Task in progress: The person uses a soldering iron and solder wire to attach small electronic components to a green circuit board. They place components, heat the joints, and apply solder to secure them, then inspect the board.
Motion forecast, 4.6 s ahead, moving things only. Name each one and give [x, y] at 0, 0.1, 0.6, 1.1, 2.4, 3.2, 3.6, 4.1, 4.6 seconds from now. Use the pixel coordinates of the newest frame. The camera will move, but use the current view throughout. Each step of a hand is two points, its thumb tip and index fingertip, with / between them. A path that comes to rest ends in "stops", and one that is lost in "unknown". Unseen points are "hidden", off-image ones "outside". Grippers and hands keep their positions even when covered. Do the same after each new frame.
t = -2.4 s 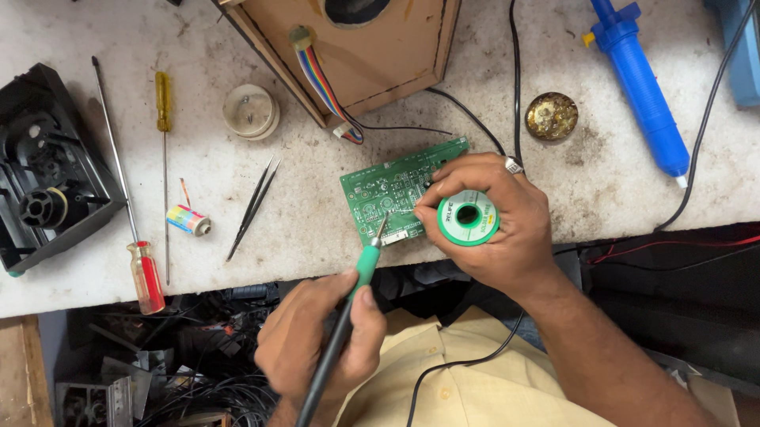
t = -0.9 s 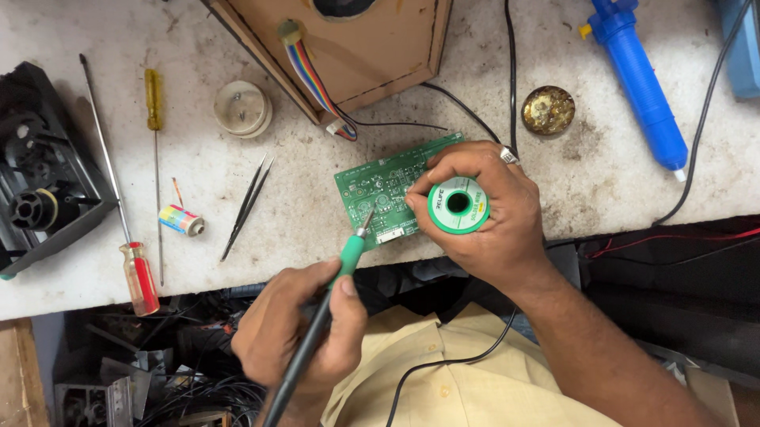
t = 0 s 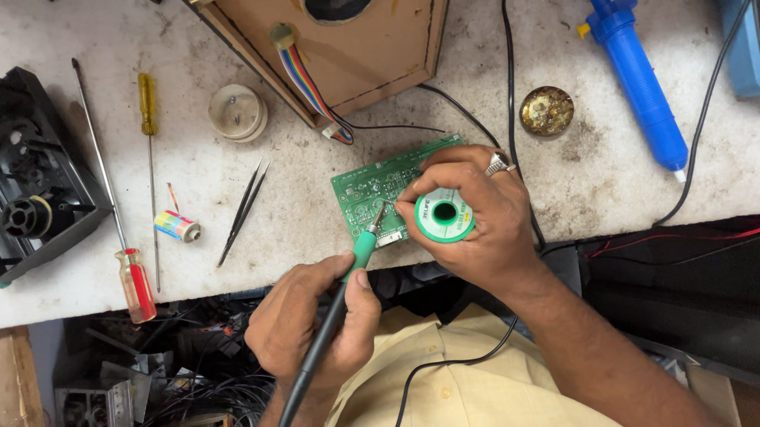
soldering iron with green grip: [354, 275] [354, 275] [355, 275] [358, 278] [363, 347] [302, 312] [331, 302] [340, 294] [341, 291]
green solder wire spool: [444, 215] [449, 215] [445, 215] [443, 218] [478, 326] [489, 277] [494, 200] [487, 199] [485, 201]
left hand: [356, 268]/[343, 255] [356, 268]/[343, 255] [356, 268]/[343, 255] [359, 273]/[347, 257] [401, 340]/[407, 336] [345, 315]/[329, 300] [334, 308]/[317, 284] [343, 294]/[330, 275] [344, 292]/[330, 272]
right hand: [400, 206]/[421, 184] [399, 210]/[422, 184] [400, 208]/[421, 186] [401, 210]/[418, 186] [426, 341]/[444, 304] [480, 300]/[460, 264] [442, 208]/[476, 169] [438, 205]/[473, 169] [434, 208]/[470, 170]

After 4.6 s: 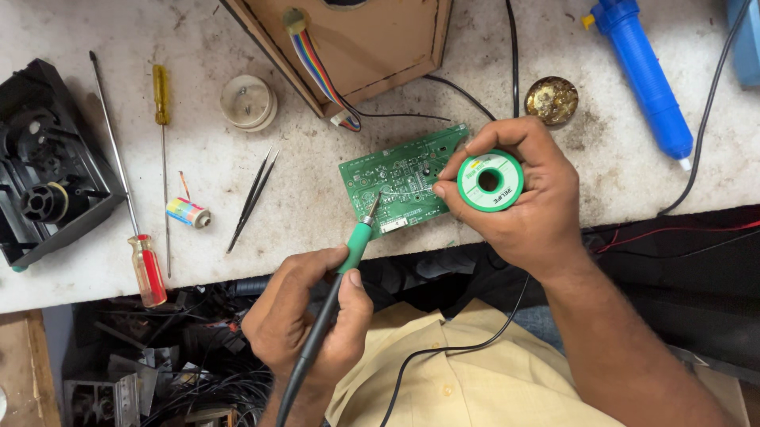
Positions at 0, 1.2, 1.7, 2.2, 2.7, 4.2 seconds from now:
green solder wire spool: [489, 181] [481, 186] [481, 188] [474, 191] [474, 190] [461, 195]
right hand: [439, 190]/[474, 150] [434, 193]/[464, 159] [431, 194]/[461, 160] [429, 200]/[455, 165] [428, 198]/[455, 165] [415, 201]/[441, 168]

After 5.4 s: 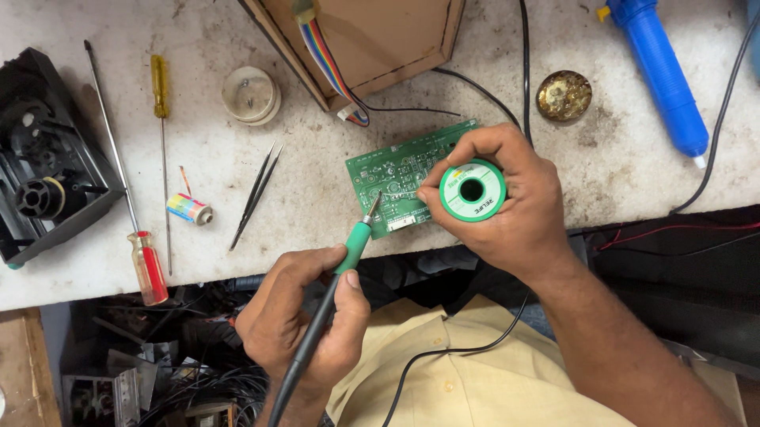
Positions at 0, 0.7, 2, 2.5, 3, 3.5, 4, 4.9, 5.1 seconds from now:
soldering iron with green grip: [346, 268] [345, 268] [328, 274] [328, 274] [330, 273] [332, 274] [331, 274] [332, 275] [319, 287]
green solder wire spool: [471, 191] [476, 188] [451, 196] [450, 197] [451, 197] [447, 196] [440, 194] [449, 194] [459, 194]
left hand: [346, 271]/[334, 251] [348, 271]/[336, 250] [331, 276]/[318, 256] [331, 276]/[316, 256] [332, 273]/[318, 256] [333, 277]/[320, 257] [333, 277]/[321, 257] [333, 275]/[321, 255] [322, 287]/[303, 264]
right hand: [424, 193]/[455, 161] [426, 193]/[459, 157] [405, 201]/[432, 168] [404, 202]/[430, 169] [404, 202]/[430, 169] [402, 200]/[428, 167] [395, 197]/[424, 165] [403, 198]/[431, 163] [409, 198]/[439, 163]

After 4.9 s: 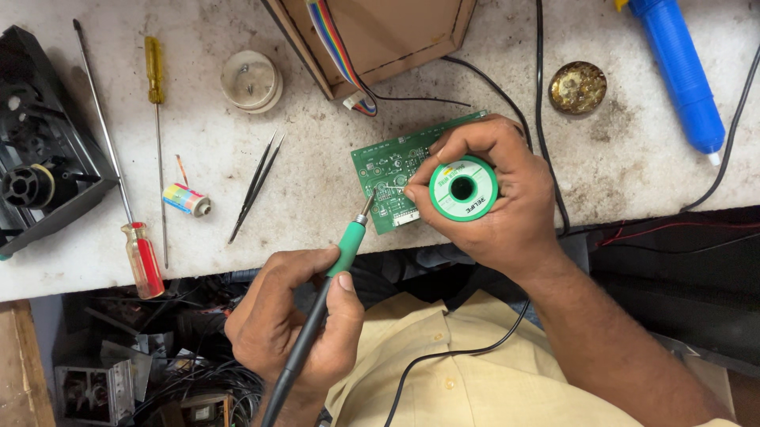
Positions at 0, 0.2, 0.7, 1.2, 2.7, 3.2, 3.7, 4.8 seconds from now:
soldering iron with green grip: [338, 272] [326, 285] [357, 280] [363, 278] [379, 284] [376, 285] [389, 285] [384, 301]
green solder wire spool: [463, 189] [474, 189] [470, 193] [470, 194] [471, 194] [471, 193] [471, 194] [483, 187]
left hand: [340, 272]/[328, 251] [329, 285]/[310, 261] [356, 286]/[343, 263] [363, 278]/[352, 258] [383, 283]/[370, 261] [379, 282]/[365, 261] [395, 281]/[384, 259] [388, 293]/[374, 273]
right hand: [413, 192]/[446, 155] [420, 192]/[454, 155] [421, 201]/[452, 165] [421, 199]/[452, 166] [422, 198]/[453, 164] [421, 198]/[452, 165] [421, 198]/[452, 164] [430, 190]/[466, 160]

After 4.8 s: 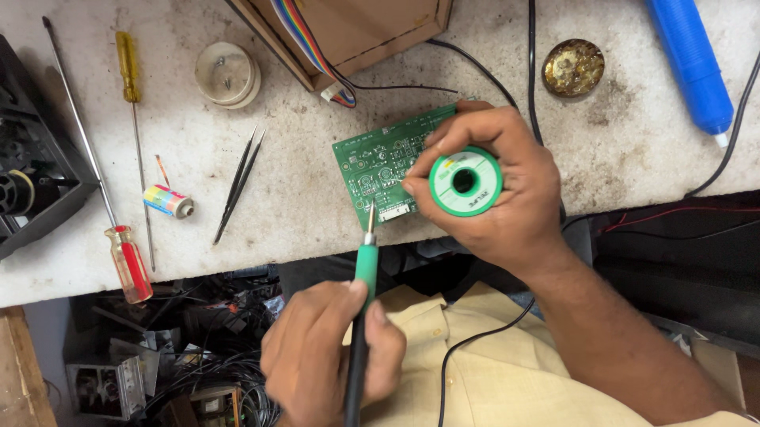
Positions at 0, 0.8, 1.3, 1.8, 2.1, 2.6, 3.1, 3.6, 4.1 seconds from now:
soldering iron with green grip: [362, 306] [282, 214] [335, 302] [298, 320] [282, 291] [272, 258] [283, 246] [289, 241] [288, 241]
green solder wire spool: [465, 181] [476, 168] [463, 265] [465, 260] [466, 173] [461, 198] [461, 189] [460, 186] [454, 185]
left hand: [368, 297]/[350, 278] [340, 207]/[310, 183] [383, 280]/[369, 272] [349, 295]/[324, 303] [303, 287]/[273, 254] [281, 247]/[277, 228] [295, 234]/[287, 221] [305, 229]/[292, 209] [303, 230]/[290, 208]
right hand: [410, 186]/[446, 153] [415, 172]/[448, 134] [413, 274]/[441, 225] [440, 269]/[413, 238] [408, 178]/[426, 155] [406, 186]/[422, 173] [403, 181]/[421, 164] [403, 180]/[421, 163] [396, 180]/[416, 160]

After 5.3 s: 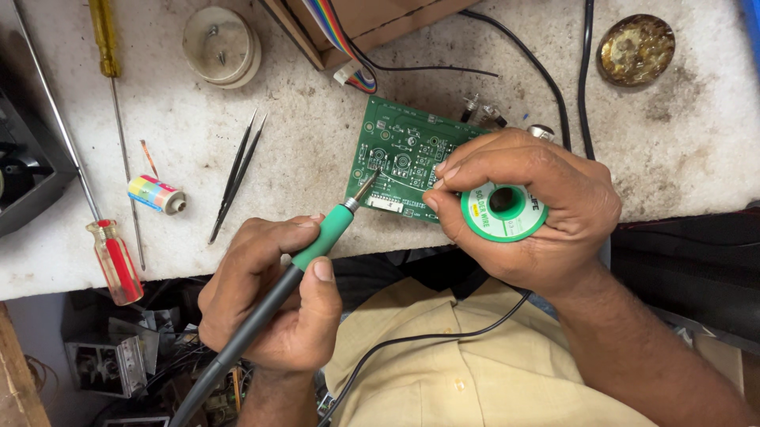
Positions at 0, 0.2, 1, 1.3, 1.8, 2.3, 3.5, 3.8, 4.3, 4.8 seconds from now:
soldering iron with green grip: [299, 263] [298, 262] [279, 273] [291, 269] [295, 270] [295, 264] [277, 275] [288, 271] [294, 267] [295, 267]
green solder wire spool: [503, 205] [501, 205] [508, 206] [498, 211] [498, 215] [494, 214] [486, 215] [482, 218] stops
left hand: [315, 250]/[298, 226] [319, 250]/[298, 221] [301, 256]/[280, 227] [311, 254]/[289, 228] [313, 255]/[293, 229] [314, 252]/[295, 227] [299, 260]/[281, 238] [306, 258]/[286, 229] [312, 255]/[292, 229] [313, 256]/[294, 229]
right hand: [429, 194]/[459, 174] [425, 192]/[455, 175] [433, 190]/[460, 174] [423, 199]/[453, 179] [425, 198]/[451, 183] [419, 200]/[448, 184] [414, 201]/[439, 183] [410, 199]/[436, 184] stops

